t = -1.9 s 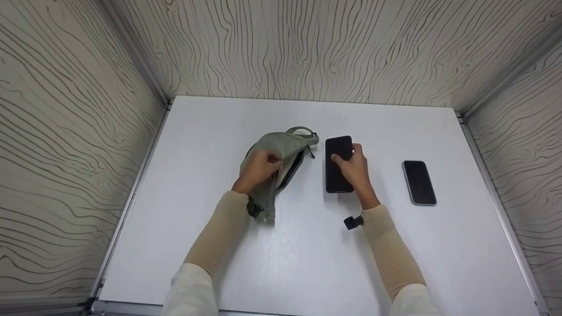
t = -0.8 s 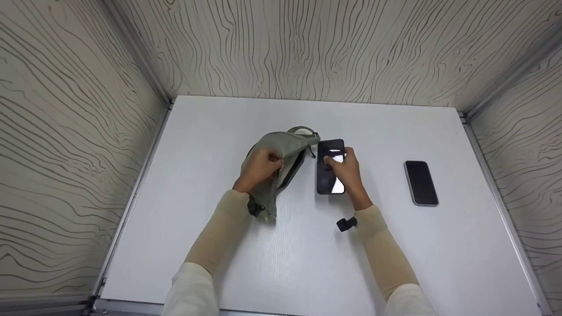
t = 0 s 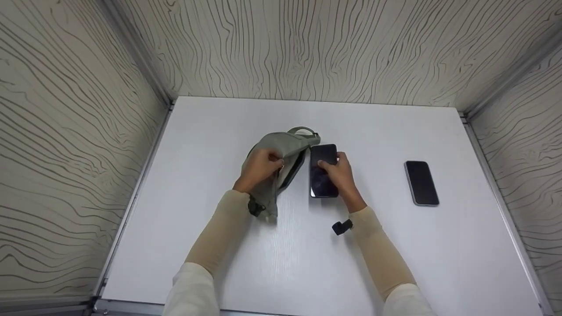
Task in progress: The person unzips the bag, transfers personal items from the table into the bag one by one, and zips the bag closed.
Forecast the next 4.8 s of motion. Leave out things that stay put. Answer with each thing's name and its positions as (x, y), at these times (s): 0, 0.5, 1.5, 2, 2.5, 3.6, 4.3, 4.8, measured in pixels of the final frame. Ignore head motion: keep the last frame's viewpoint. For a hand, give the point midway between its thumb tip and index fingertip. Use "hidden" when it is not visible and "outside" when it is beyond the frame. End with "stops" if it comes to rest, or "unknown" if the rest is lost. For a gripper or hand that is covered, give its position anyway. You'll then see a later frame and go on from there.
black smartphone: (323, 171) (319, 172) (313, 173) (309, 173) (306, 173) (298, 173) (292, 172) (289, 173)
right hand: (333, 165) (328, 167) (323, 168) (318, 168) (316, 168) (310, 166) (305, 166) (302, 164)

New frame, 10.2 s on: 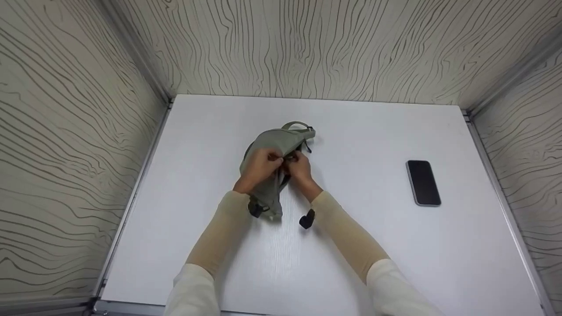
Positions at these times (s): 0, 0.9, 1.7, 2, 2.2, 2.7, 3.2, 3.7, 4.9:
right hand: (293, 166) (293, 168) (297, 162) (298, 161) (299, 160) (300, 159) (305, 157) (309, 155) (324, 150)

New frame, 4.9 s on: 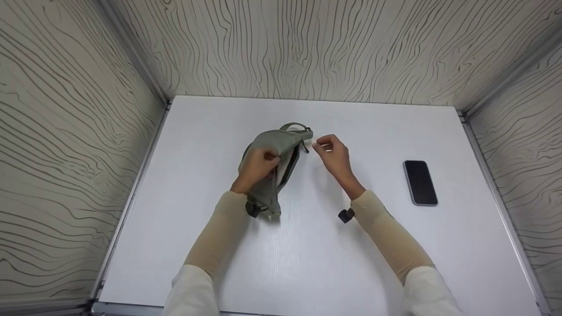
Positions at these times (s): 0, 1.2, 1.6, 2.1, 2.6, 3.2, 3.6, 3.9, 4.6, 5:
right hand: (322, 150) (340, 143) (348, 142) (359, 141) (368, 140) (378, 141) (388, 142) (393, 143) (406, 146) (412, 148)

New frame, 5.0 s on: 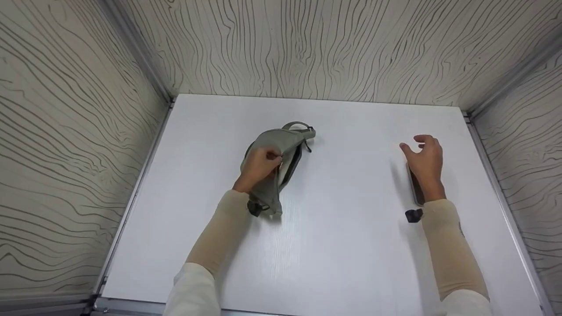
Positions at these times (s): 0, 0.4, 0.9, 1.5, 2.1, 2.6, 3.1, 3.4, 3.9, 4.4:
right hand: (415, 148) (419, 151) (424, 156) (428, 165) (431, 170) (432, 175) (432, 180) (432, 183) stops

